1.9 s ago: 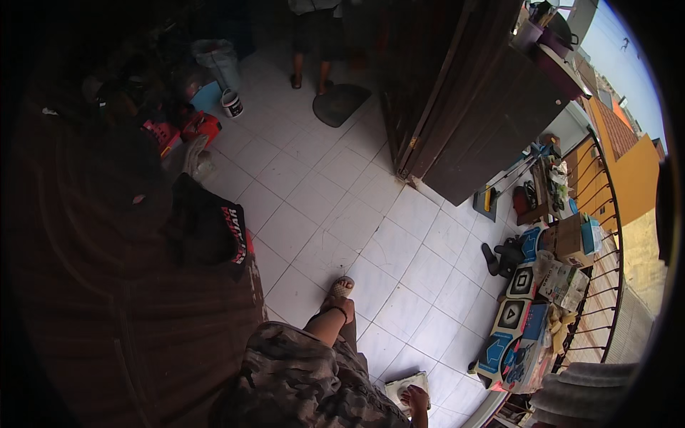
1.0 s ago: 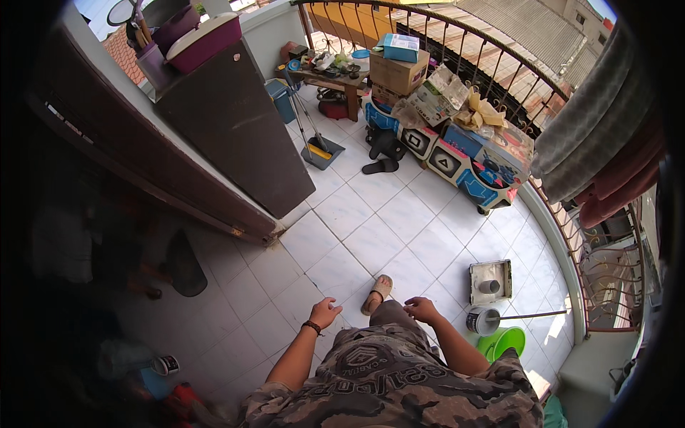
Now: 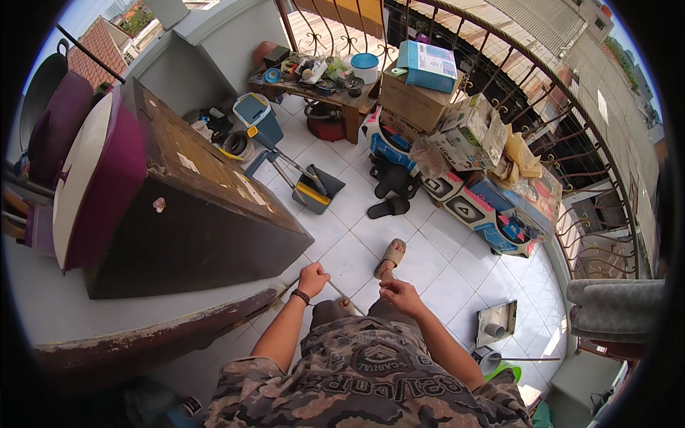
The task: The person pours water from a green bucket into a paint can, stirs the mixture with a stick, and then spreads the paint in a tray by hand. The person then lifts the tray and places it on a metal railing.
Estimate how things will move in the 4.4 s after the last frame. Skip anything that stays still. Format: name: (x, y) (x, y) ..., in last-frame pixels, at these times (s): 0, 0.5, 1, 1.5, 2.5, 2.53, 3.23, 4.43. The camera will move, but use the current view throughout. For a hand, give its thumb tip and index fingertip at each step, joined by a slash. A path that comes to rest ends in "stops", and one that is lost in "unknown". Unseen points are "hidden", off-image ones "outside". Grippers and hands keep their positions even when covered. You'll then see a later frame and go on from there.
left hand: (329, 275)/(322, 277) (329, 238)/(325, 243) (403, 156)/(405, 162) (397, 121)/(424, 130) outside outside outside outside
right hand: (382, 290)/(381, 285) (408, 165)/(407, 167) (397, 137)/(398, 145) (395, 112)/(394, 129) outside outside outside outside

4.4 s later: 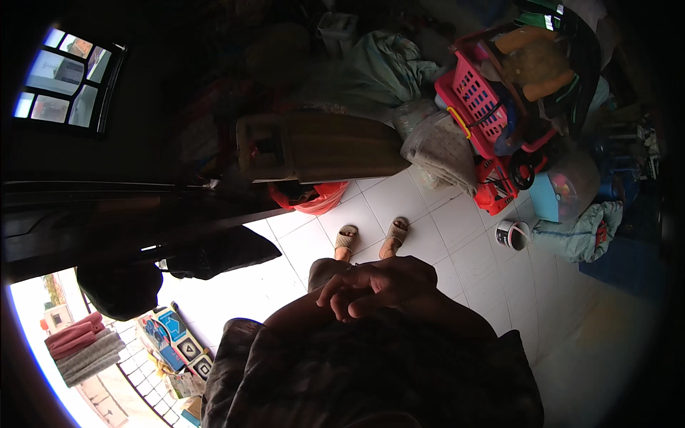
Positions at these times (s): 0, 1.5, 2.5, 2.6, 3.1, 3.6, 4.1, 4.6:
left hand: (346, 211)/(375, 220) (286, 172)/(309, 169) (301, 157)/(322, 161) (302, 161)/(323, 165) (320, 155)/(341, 164) (374, 224)/(390, 232) (322, 274)/(343, 275) (254, 371)/(267, 373)
right hand: (344, 318)/(321, 303) (315, 189)/(297, 199) (293, 175)/(278, 178) (282, 179)/(267, 178) (396, 167)/(388, 161) (429, 238)/(416, 252) (337, 299)/(345, 298) (277, 401)/(278, 391)

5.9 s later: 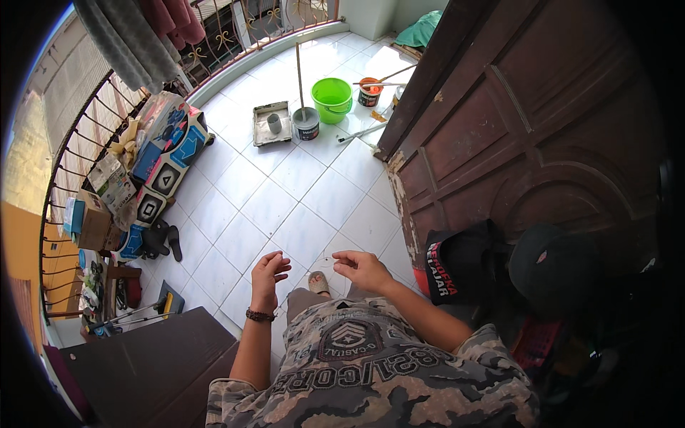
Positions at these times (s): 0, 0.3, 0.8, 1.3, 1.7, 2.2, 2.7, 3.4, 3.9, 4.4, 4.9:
left hand: (278, 253)/(282, 251) (289, 215)/(287, 215) (295, 193)/(294, 191) (287, 157)/(287, 158) (306, 137)/(303, 140) (329, 118)/(327, 122) (326, 109)/(325, 112) (326, 109)/(328, 110) (323, 113)/(325, 113) stops
right hand: (335, 267)/(334, 257) (336, 218)/(337, 211) (346, 192)/(347, 191) (329, 140)/(337, 148) (327, 118)/(336, 124) (353, 85)/(360, 90) (351, 81)/(353, 87) (343, 68)/(347, 75) (335, 69)/(341, 75) (330, 70)/(337, 76) (325, 71)/(333, 76)

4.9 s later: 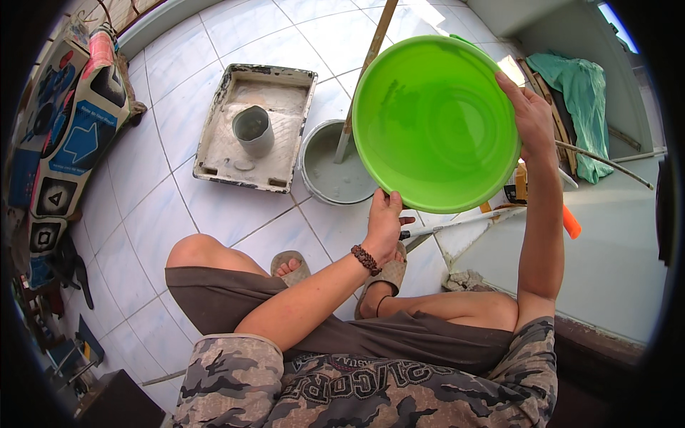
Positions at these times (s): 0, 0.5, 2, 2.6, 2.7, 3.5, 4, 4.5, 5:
left hand: (395, 190)/(400, 187) (394, 192)/(400, 190) (394, 197)/(401, 192) (395, 199)/(402, 196) (395, 198)/(402, 195) (397, 198)/(404, 195) (402, 195)/(408, 193) (409, 195)/(413, 198) (405, 198)/(410, 200)
right hand: (500, 74)/(497, 98) (493, 74)/(493, 100) (480, 75)/(484, 98) (479, 77)/(485, 99) (479, 77)/(484, 99) (476, 74)/(484, 99) (488, 75)/(489, 96) (501, 77)/(499, 100) (490, 75)/(493, 97)

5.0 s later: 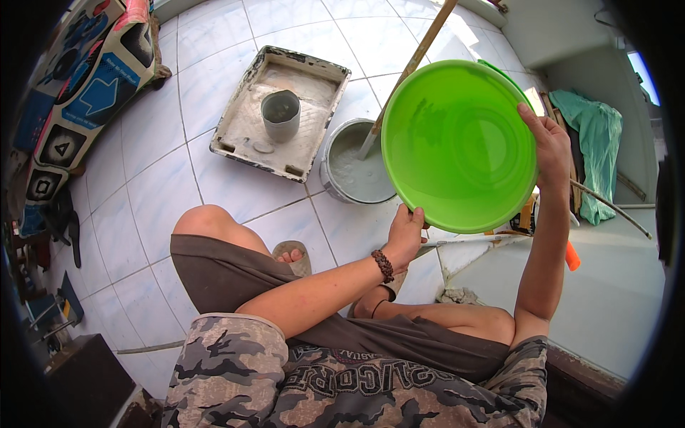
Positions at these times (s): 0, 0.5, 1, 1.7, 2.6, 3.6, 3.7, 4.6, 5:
green plastic bucket: (459, 146) (457, 144) (466, 143) (471, 134) stops
long wooden stirring stick: (408, 71) (408, 71) (408, 71) (408, 71) (443, 72) (491, 100) (491, 99) (525, 73) (493, 72)
left hand: (420, 207)/(424, 210) (417, 206)/(422, 210) (424, 201)/(425, 202) (454, 163)/(443, 152) (435, 224)/(423, 199) (385, 351)/(386, 322) (382, 352)/(385, 324) (371, 341)/(373, 330) (381, 333)/(387, 321)
right hand: (523, 105)/(522, 125) (517, 103)/(519, 124) (532, 108)/(526, 123) (520, 139)/(515, 145) (406, 66)/(409, 70) (390, 119)/(390, 121) (386, 117)/(386, 118) (419, 107)/(420, 111) (422, 93)/(423, 95)

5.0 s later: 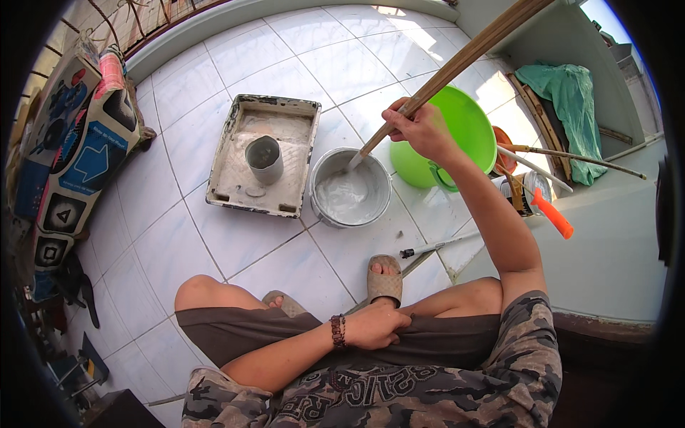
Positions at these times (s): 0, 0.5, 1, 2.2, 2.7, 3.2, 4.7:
long wooden stirring stick: (428, 91) (440, 89) (429, 86) (407, 84) (405, 83) (409, 85) (412, 84)
left hand: (396, 340)/(400, 328) (405, 334)/(401, 320) (404, 332)/(397, 313) (405, 298)/(396, 285) (391, 272)/(387, 269) (384, 270)/(386, 266) (391, 274)/(388, 264)
right hand: (384, 114)/(387, 115) (393, 110)/(395, 114) (387, 106)/(388, 110) (371, 122)/(373, 126) (371, 118)/(373, 119) (371, 111)/(374, 114) (370, 109)/(373, 112)

